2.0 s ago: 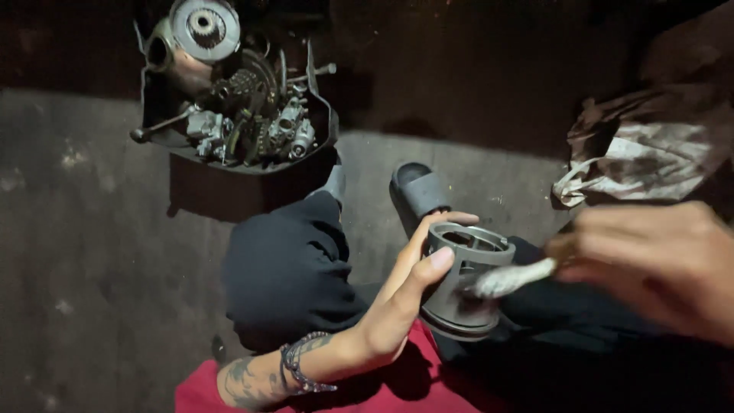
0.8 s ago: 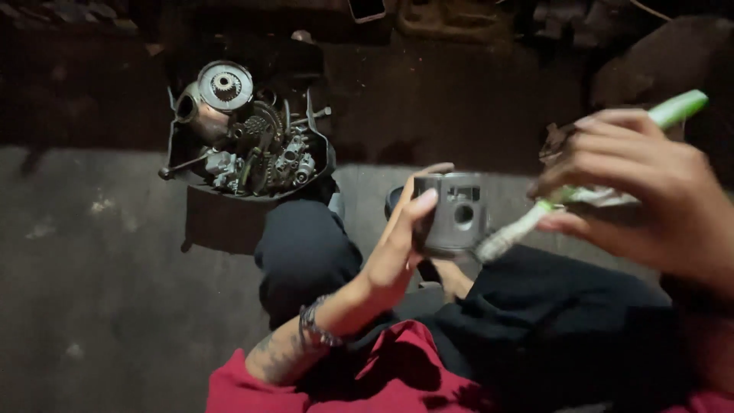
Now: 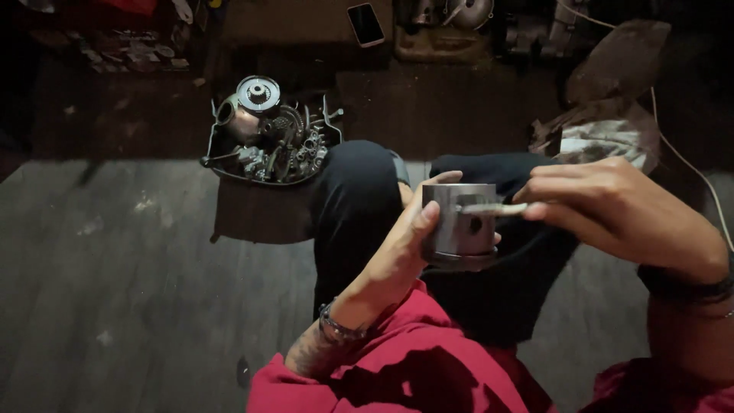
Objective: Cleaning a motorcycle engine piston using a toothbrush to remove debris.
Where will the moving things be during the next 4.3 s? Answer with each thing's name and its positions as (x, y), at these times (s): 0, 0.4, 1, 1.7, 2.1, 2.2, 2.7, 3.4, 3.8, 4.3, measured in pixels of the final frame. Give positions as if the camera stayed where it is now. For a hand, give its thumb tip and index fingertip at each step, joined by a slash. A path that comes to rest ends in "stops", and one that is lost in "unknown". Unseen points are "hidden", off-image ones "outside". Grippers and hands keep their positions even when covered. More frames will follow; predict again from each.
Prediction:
gray metal engine piston: (460, 225) (467, 230) (482, 131) (437, 136) (428, 123) stops
green and white toothbrush: (548, 209) (545, 214) (560, 58) (477, 79) (484, 79) (498, 67) (487, 71) (480, 78) (489, 74) (497, 72)
left hand: (434, 204)/(462, 174) (429, 203)/(478, 189) (449, 103)/(495, 92) (408, 125)/(438, 113) (414, 114)/(420, 102) (415, 114)/(425, 102) (423, 104)/(421, 102) (423, 103)/(426, 102) (417, 107)/(426, 101) (413, 106)/(424, 104)
right hand: (531, 215)/(533, 210) (527, 223)/(517, 214) (556, 29)/(526, 63) (462, 78)/(464, 95) (467, 71)/(469, 100) (484, 58)/(483, 96) (452, 79)/(469, 100) (446, 86)/(463, 102) (450, 87)/(468, 100) (458, 82)/(474, 102)

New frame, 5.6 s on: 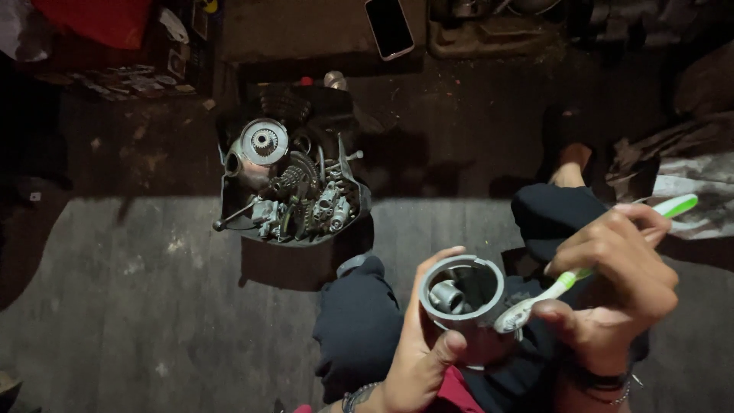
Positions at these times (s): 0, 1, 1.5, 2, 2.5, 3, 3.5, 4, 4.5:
gray metal engine piston: (468, 306) (474, 310) (468, 310) (459, 320) (463, 313) (461, 308) (440, 293) (460, 289) (472, 278)
green and white toothbrush: (593, 265) (590, 265) (578, 272) (553, 263) (560, 253) (563, 254) (540, 266) (555, 277) (597, 267)
left hand: (464, 334)/(458, 249) (482, 345)/(463, 253) (464, 335)/(460, 253) (429, 316)/(464, 256) (444, 322)/(462, 250) (444, 318)/(454, 248) (417, 303)/(433, 245) (440, 294)/(450, 236) (449, 280)/(460, 233)
right hand: (517, 299)/(545, 286) (524, 307)/(547, 285) (515, 312)/(538, 291) (513, 305)/(535, 283) (512, 289)/(530, 270) (503, 301)/(532, 278) (482, 323)/(520, 292) (481, 329)/(526, 304) (555, 280)/(562, 291)

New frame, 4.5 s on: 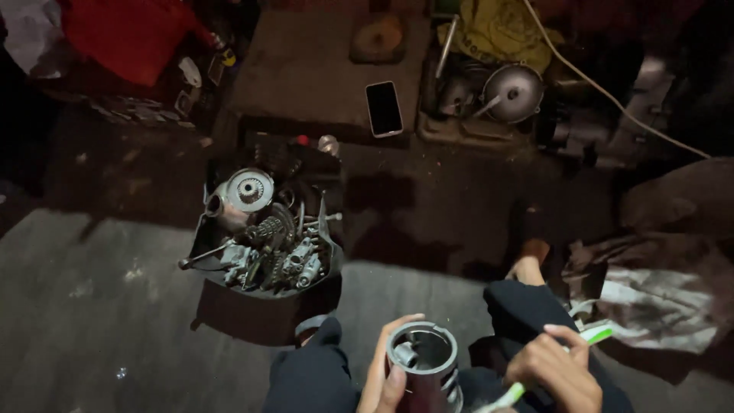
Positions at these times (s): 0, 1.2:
gray metal engine piston: (425, 367) (415, 393)
green and white toothbrush: (539, 376) (487, 402)
left hand: (403, 367)/(420, 319) (386, 381)/(423, 335)
right hand: (501, 383)/(507, 394) outside

